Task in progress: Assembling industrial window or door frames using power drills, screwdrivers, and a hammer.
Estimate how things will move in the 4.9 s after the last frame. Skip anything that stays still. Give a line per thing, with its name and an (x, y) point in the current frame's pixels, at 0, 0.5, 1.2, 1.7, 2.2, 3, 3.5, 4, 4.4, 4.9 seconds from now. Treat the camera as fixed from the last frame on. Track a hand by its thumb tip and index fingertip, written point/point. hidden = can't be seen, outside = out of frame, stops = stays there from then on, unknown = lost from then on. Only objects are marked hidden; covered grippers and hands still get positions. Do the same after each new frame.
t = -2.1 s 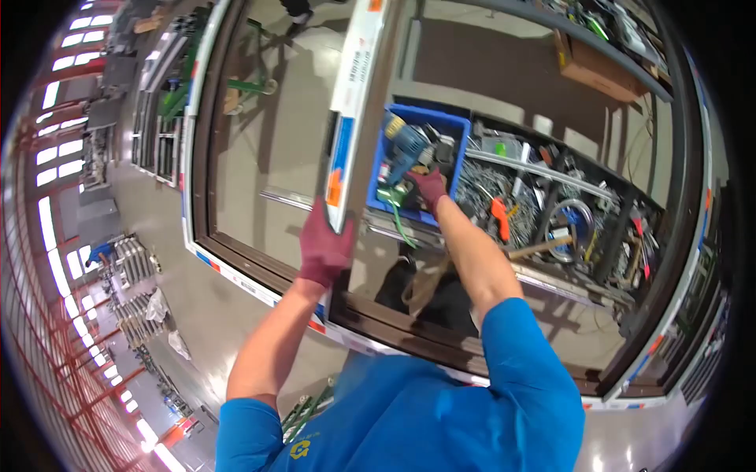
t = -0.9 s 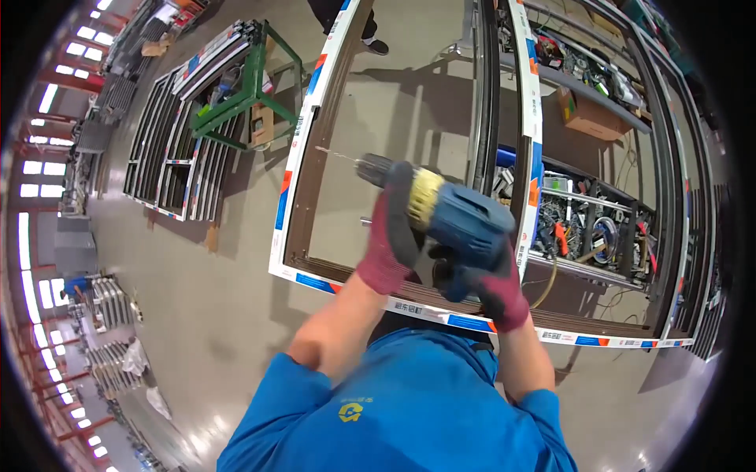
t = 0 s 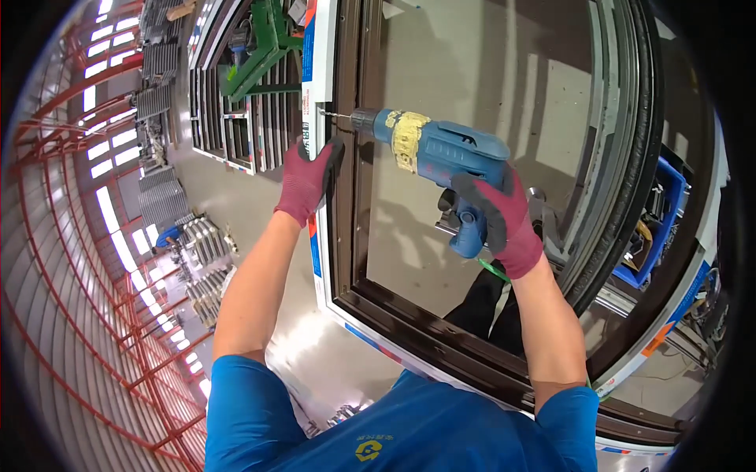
blue electric drill with yellow tape: (449, 156) (448, 154) (444, 150) (431, 143) (461, 146) (458, 142) (456, 140) (454, 139) (442, 131) (445, 128)
right hand: (466, 177)/(459, 153) (465, 180)/(455, 154) (453, 181)/(453, 151) (440, 172)/(445, 144) (485, 165)/(491, 146) (471, 160)/(468, 143) (471, 156)/(467, 142) (466, 160)/(463, 143) (449, 154)/(448, 137) (454, 147)/(451, 136)

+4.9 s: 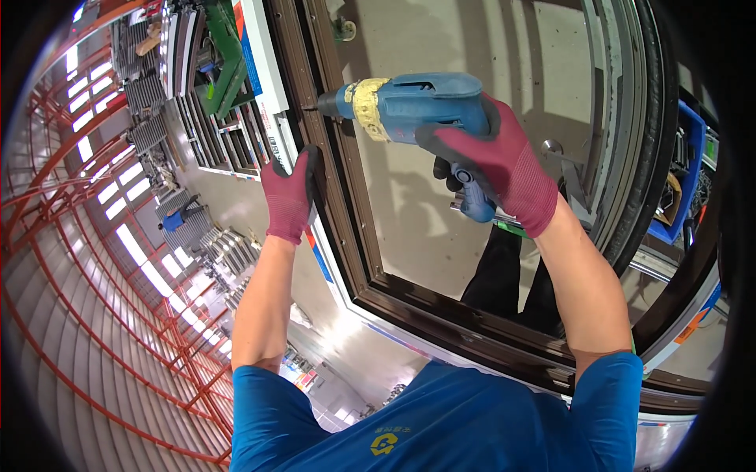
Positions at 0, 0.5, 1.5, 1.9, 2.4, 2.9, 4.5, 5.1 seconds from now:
blue electric drill with yellow tape: (419, 109) (416, 108) (521, 265) (493, 217) (575, 187) (598, 161) (599, 138) (609, 142)
left hand: (300, 154)/(297, 154) (303, 155)/(299, 155) (512, 352)/(478, 249) (494, 306)/(504, 251) (536, 238)/(568, 223) (557, 201)/(581, 188) (560, 166)/(589, 180) (577, 172)/(583, 193)
right hand: (433, 130)/(430, 115) (427, 134)/(427, 104) (500, 345)/(558, 244) (471, 390)/(502, 336) (691, 278)/(715, 264) (689, 283)/(714, 275) stops

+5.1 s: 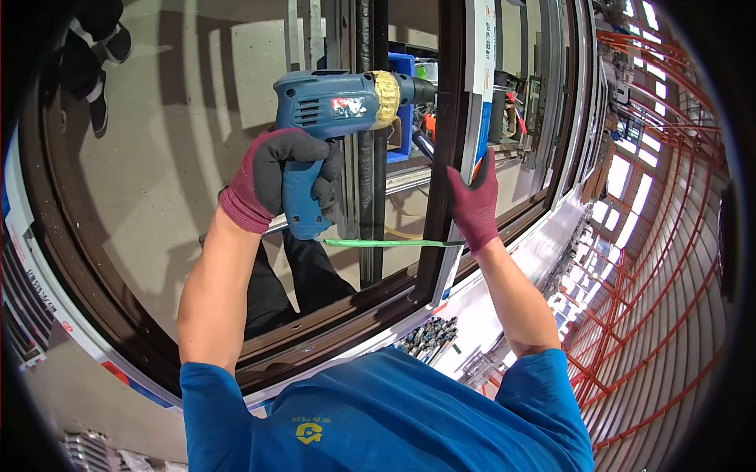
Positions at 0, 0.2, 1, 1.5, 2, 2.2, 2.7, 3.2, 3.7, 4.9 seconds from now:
blue electric drill with yellow tape: (335, 106) (335, 105) (338, 107) (355, 108) (327, 141) (335, 141) (340, 133) stops
left hand: (315, 144)/(326, 158) (315, 144)/(327, 164) (315, 145)/(330, 157) (334, 145)/(351, 154) (301, 206)/(327, 161) (312, 208)/(333, 164) (313, 199)/(334, 161) (316, 193)/(340, 164) (322, 189)/(346, 158) (324, 185)/(346, 165)

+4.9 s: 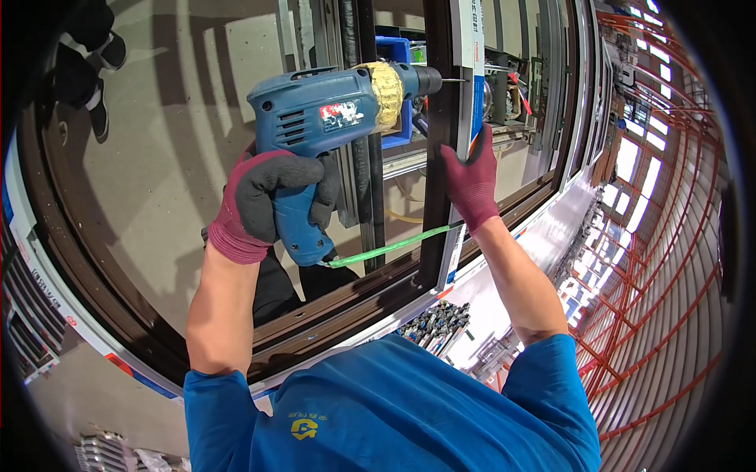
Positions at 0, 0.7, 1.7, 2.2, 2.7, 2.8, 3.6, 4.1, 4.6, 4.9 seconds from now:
blue electric drill with yellow tape: (326, 113) (342, 107) (290, 193) (468, 336) (538, 311) (533, 303) (597, 215) (410, 74) (369, 69) (370, 73)
left hand: (306, 168)/(331, 147) (316, 158)/(340, 146) (270, 254)/(270, 213) (430, 328)/(405, 274) (513, 320)/(515, 273) (510, 314)/(516, 273) (448, 214)/(409, 185) (429, 185)/(404, 188) (435, 169)/(411, 171) (432, 166)/(410, 166)
right hand: (442, 147)/(474, 120) (444, 148)/(470, 123) (447, 153)/(477, 127) (465, 235)/(465, 213) (453, 299)/(455, 288) (451, 294)/(450, 284) (548, 205)/(538, 197) (397, 102)/(397, 86) (356, 92)/(361, 82) (364, 91)/(365, 78)

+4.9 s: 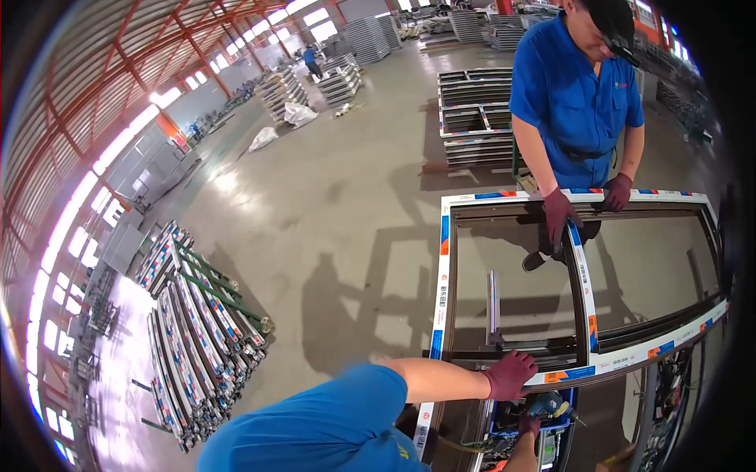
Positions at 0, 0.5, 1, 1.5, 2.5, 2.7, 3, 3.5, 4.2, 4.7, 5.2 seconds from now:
black and silver pneumatic screwdriver: (499, 445) (499, 445) (499, 445) (499, 445) (499, 445) (499, 445) (499, 445) (499, 445) (499, 445) (495, 449) outside
long bluish screw: hidden hidden hidden hidden hidden hidden hidden hidden (485, 429) (462, 426) (466, 426)
left hand: (523, 393)/(530, 372) (532, 391)/(540, 369) (528, 387)/(529, 366) (521, 370)/(525, 354) (515, 359)/(520, 346) (514, 359)/(517, 347) (515, 361)/(520, 347) (520, 380)/(542, 361) (479, 436)/(489, 430) (452, 427)/(467, 412) (467, 433)/(483, 425)
right hand: (527, 411)/(533, 416) outside outside outside outside outside outside outside (487, 447)/(482, 438) (492, 426)/(487, 429) outside

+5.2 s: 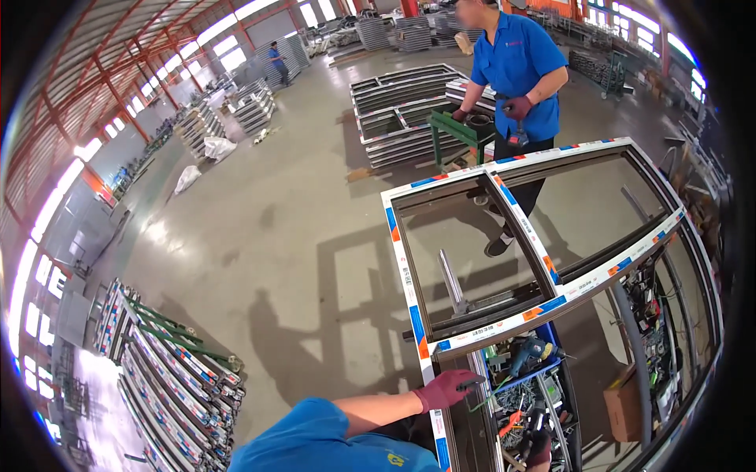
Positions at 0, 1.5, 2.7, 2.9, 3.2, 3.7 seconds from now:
black and silver pneumatic screwdriver: (535, 432) (505, 402) (590, 367) (584, 364) (576, 359) (571, 356)
long bluish screw: (469, 385) (501, 325) (581, 320) (577, 317) (573, 316) (569, 314)
left hand: (473, 391)/(484, 378) (507, 331)/(510, 335) (541, 291)/(536, 288) (548, 289)/(538, 300) (556, 287)/(550, 296) (551, 283)/(548, 292)
right hand: (538, 431)/(529, 432) (498, 430)/(519, 404) (589, 394)/(598, 372) (585, 389)/(593, 367) (577, 381)/(584, 362) (573, 378)/(581, 359)

